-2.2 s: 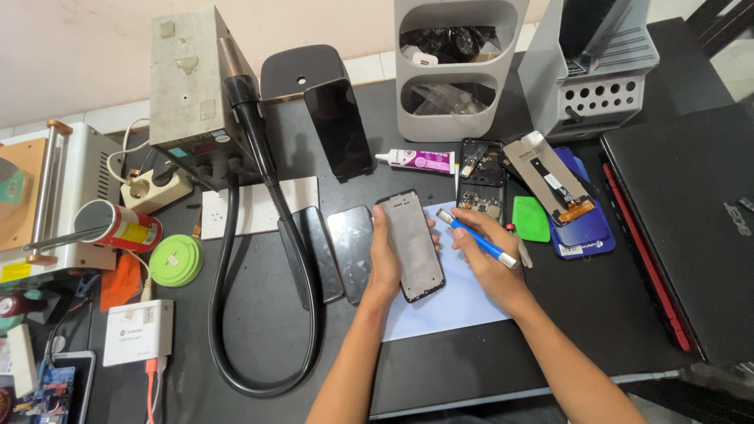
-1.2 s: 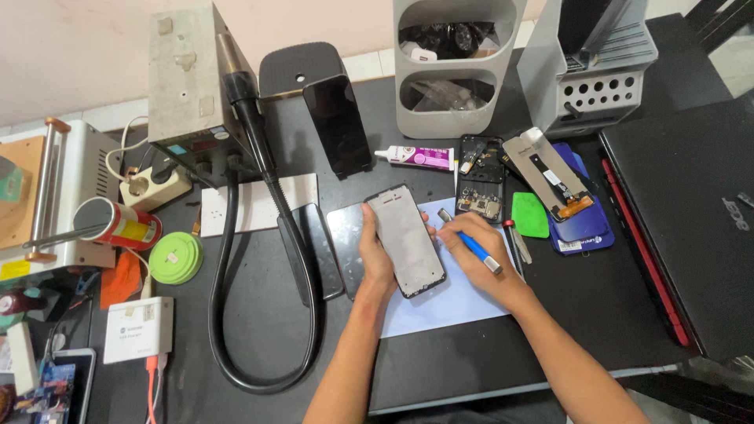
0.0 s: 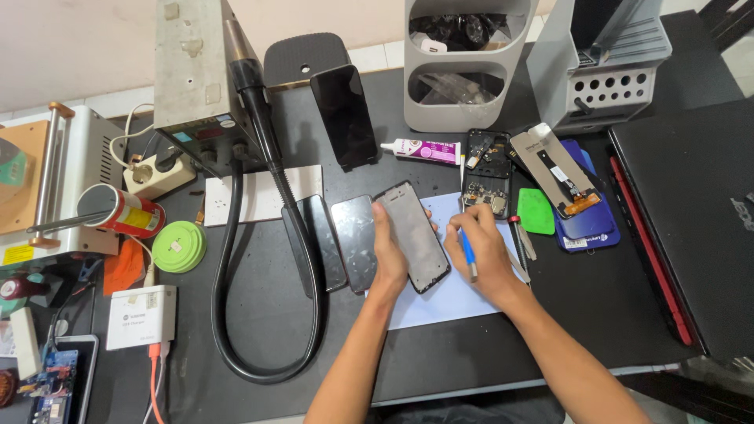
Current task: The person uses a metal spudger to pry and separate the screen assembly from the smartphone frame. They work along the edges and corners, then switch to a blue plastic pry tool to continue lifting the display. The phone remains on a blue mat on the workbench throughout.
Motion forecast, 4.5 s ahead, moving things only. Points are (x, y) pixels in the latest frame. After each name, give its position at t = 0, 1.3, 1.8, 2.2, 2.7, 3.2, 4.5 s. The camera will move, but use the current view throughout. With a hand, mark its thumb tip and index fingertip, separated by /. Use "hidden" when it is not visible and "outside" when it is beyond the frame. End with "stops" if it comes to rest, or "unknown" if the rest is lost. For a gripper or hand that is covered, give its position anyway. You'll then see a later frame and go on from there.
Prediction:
blue-handled pry tool: (467, 249) (529, 228) stops
thin metal spudger (tweezers): (516, 265) (516, 265) (497, 251) (474, 255) (463, 273) stops
left hand: (371, 205)/(424, 211) (374, 203)/(426, 210) (373, 203)/(425, 208) (372, 202)/(425, 211) (374, 203)/(426, 212) (374, 203)/(424, 209) (376, 199)/(400, 180)
right hand: (447, 232)/(452, 224) (533, 242)/(542, 233) (490, 253)/(497, 243) (463, 259)/(465, 245) (454, 266)/(456, 250) (453, 266)/(456, 251) (452, 264)/(451, 247)

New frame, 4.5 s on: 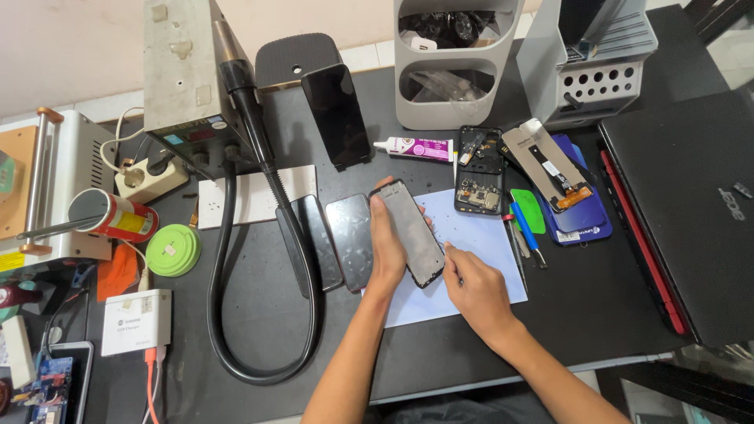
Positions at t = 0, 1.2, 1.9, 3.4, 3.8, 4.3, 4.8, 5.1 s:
smartphone frame with grey inner plate: (409, 233) (410, 235) (418, 235) (418, 240) (418, 241) (417, 241) (424, 244) (426, 246)
thin metal spudger (tweezers): (455, 266) (449, 254) (474, 236) (464, 239) (448, 236) (470, 239) stops
left hand: (371, 198)/(394, 179) (375, 198)/(397, 181) (380, 201)/(403, 181) (380, 203)/(408, 184) (381, 205)/(408, 184) (378, 201)/(407, 183) (387, 204)/(418, 187) (393, 208)/(420, 188)
right hand: (448, 261)/(446, 244) (445, 248)/(443, 237) (451, 240)/(458, 232) (440, 235)/(444, 238) (443, 236)/(446, 232) (460, 229)/(460, 232) (444, 235)/(446, 237) (448, 231)/(447, 234)

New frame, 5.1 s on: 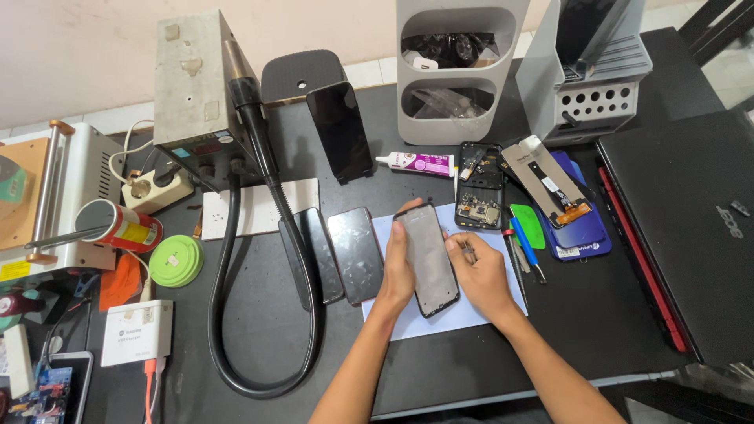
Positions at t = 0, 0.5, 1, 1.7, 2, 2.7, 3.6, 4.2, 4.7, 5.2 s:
right hand: (449, 245)/(448, 247) (447, 247)/(450, 255) (449, 250)/(452, 256) (446, 251)/(448, 255) (450, 242)/(459, 262) (449, 242)/(459, 261) (450, 238)/(460, 258) (452, 239)/(463, 263) (450, 244)/(452, 247) (451, 249)/(452, 242)

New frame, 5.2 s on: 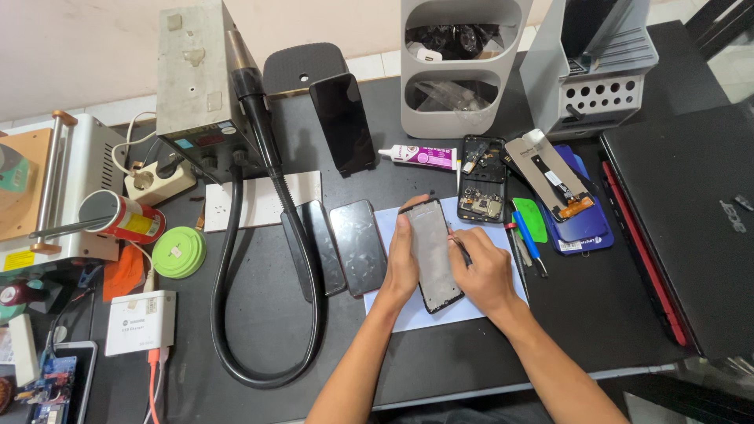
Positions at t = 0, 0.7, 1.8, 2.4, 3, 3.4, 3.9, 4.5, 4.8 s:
thin metal spudger (tweezers): (462, 250) (483, 238) (466, 246) (461, 251) (462, 254) (460, 252) (461, 256) stops
left hand: (400, 216)/(428, 199) (396, 212)/(427, 198) (380, 213)/(404, 193) (386, 212)/(404, 194) (391, 212)/(408, 196) (403, 210)/(408, 199) (399, 210)/(405, 197) stops

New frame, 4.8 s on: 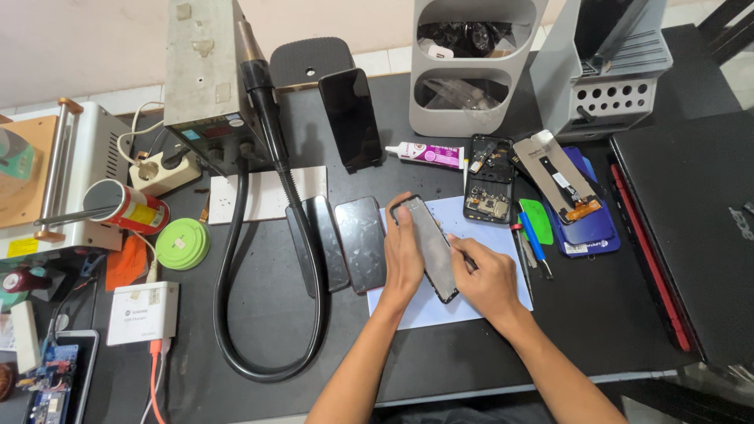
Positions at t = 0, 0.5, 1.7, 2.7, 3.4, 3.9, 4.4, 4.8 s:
thin metal spudger (tweezers): (465, 258) (465, 259) (465, 241) (466, 249) stops
left hand: (399, 207)/(410, 195) (401, 208)/(414, 195) (415, 212)/(433, 199) (388, 208)/(420, 193) (390, 209)/(419, 194) (394, 208)/(422, 195) (401, 208)/(422, 196) (410, 210)/(426, 200)
right hand: (455, 248)/(453, 241) (455, 248)/(453, 241) (456, 239)/(464, 235) (457, 244)/(460, 225) (455, 248)/(457, 232) (456, 248)/(456, 231) (454, 241)/(453, 223) (455, 236)/(453, 218)

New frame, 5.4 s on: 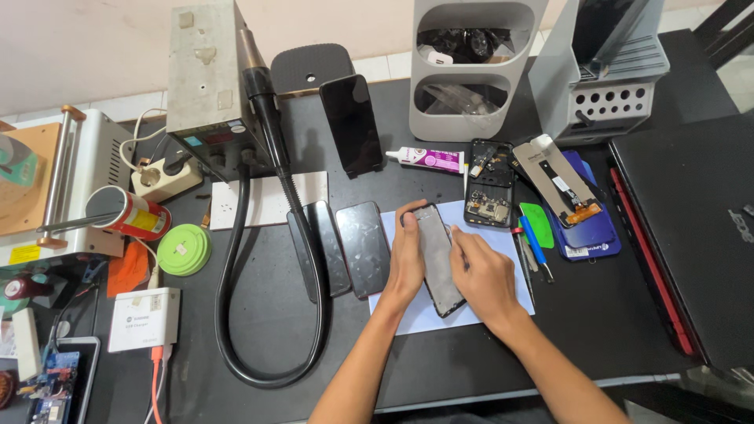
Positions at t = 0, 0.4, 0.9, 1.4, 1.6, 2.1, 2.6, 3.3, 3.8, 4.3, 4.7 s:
thin metal spudger (tweezers): (462, 254) (456, 241) (474, 226) (482, 232) (477, 236) (470, 239) stops
left hand: (405, 214)/(426, 205) (406, 214)/(422, 203) (405, 214)/(428, 203) (397, 210)/(437, 200) (405, 213)/(444, 209) stops
right hand: (455, 246)/(453, 229) (449, 232)/(446, 217) (460, 220)/(464, 209) (463, 222)/(460, 220) (455, 229)/(456, 225) (451, 229)/(457, 230) stops

